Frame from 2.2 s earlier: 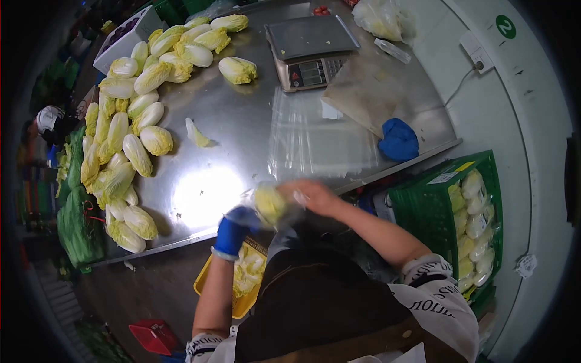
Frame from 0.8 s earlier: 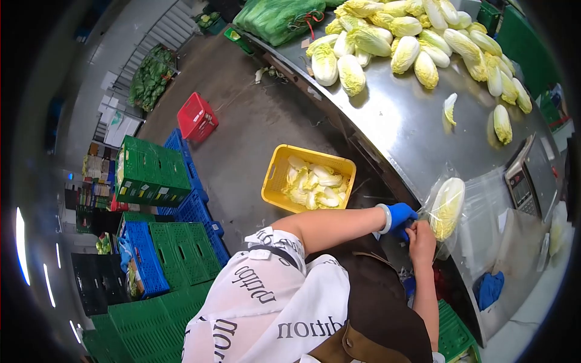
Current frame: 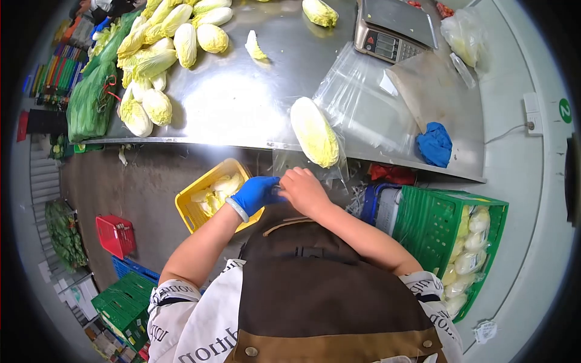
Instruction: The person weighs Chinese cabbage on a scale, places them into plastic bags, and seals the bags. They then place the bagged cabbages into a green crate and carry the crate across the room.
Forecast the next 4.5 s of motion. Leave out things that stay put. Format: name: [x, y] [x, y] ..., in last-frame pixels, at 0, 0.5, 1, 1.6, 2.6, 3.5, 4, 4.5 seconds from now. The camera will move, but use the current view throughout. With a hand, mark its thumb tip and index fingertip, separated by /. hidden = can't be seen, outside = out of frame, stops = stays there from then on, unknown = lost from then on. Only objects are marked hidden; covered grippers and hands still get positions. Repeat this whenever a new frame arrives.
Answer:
Chinese cabbage: [314, 132] [314, 133] [316, 139] [306, 139] [486, 237] [142, 361] stops
clear plastic bag: [311, 152] [308, 162] [313, 144] [307, 140] [493, 242] [142, 362] stops
green crate of bagged cabbages: [458, 252] [458, 252] [458, 252] [458, 252] [458, 252] [444, 268] [396, 312] [311, 359]
left hand: [277, 183]/[285, 187] [260, 171]/[269, 176] [279, 153]/[287, 158] [279, 143]/[283, 150] [476, 244]/[479, 232] [481, 196]/[480, 195] unknown
right hand: [283, 194]/[287, 187] [377, 240]/[374, 233] [351, 162]/[344, 166] [327, 163]/[329, 147] [477, 258]/[486, 261] [433, 322]/[431, 322] unknown

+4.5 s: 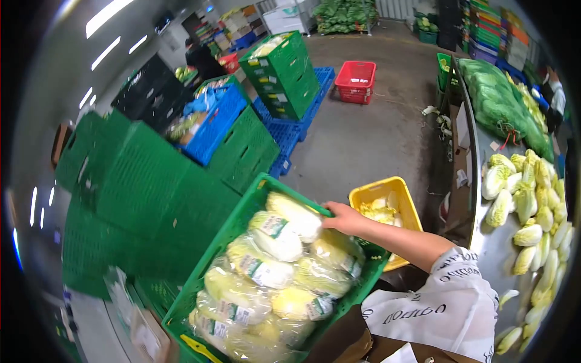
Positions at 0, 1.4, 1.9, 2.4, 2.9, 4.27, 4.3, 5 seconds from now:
green crate of bagged cabbages: [277, 281] [290, 46] [278, 26] [270, 29] [269, 36] [270, 31] stops
left hand: [204, 352]/[209, 348] [251, 45]/[252, 47] [237, 36]/[241, 38] [232, 35]/[237, 39] [230, 43]/[234, 45] [249, 40]/[250, 45] [250, 39]/[251, 45] [272, 28]/[268, 34]
right hand: [326, 216]/[327, 206] [342, 34]/[344, 35] [302, 11]/[304, 12] [279, 13]/[280, 13] [275, 21]/[275, 21] [290, 13]/[288, 14] [290, 14]/[288, 15] [279, 14]/[279, 18]

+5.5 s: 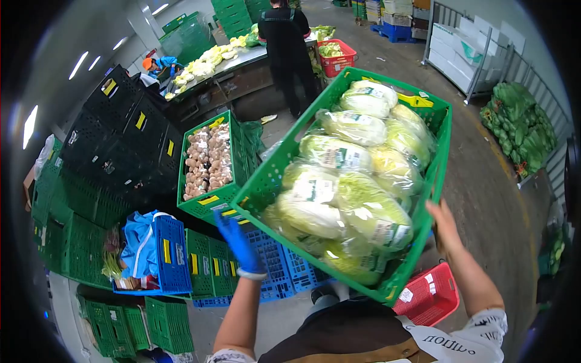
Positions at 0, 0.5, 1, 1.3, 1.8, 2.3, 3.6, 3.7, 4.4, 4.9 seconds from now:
green crate of bagged cabbages: [350, 177] [323, 167] [324, 133] [329, 109] [336, 85] [358, 98] [331, 68] [329, 69] hidden hidden
stack of green crates: hidden hidden [292, 209] [298, 176] [299, 127] [314, 117] [288, 93] [284, 99] [286, 138] hidden
left hand: [235, 222]/[226, 211] [259, 213]/[249, 203] [266, 150]/[263, 143] [278, 110]/[273, 107] [289, 99]/[287, 97] [293, 105]/[288, 102] [307, 66]/[304, 63] [306, 67]/[303, 64] [255, 261]/[258, 265] [313, 328]/[319, 324]
right hand: [429, 205]/[432, 190] [388, 277]/[400, 246] [390, 206]/[392, 187] [388, 157]/[388, 147] [372, 138]/[381, 127] [385, 163]/[391, 163] [351, 106]/[354, 107] [350, 104]/[353, 106] [270, 141]/[272, 140] [232, 255]/[232, 253]

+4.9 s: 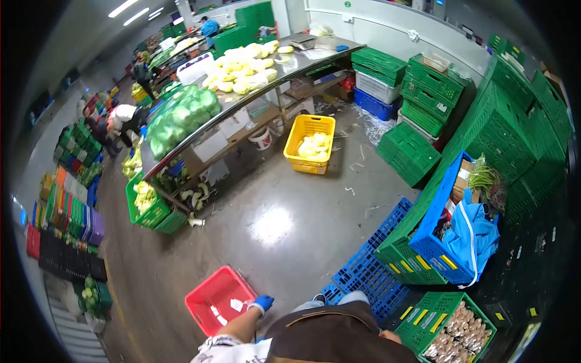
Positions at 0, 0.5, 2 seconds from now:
left hand: [273, 299]/[272, 302] [283, 250]/[284, 251] [287, 56]/[286, 57]
right hand: [379, 336]/[380, 335] [382, 206]/[381, 206] [377, 59]/[377, 57]

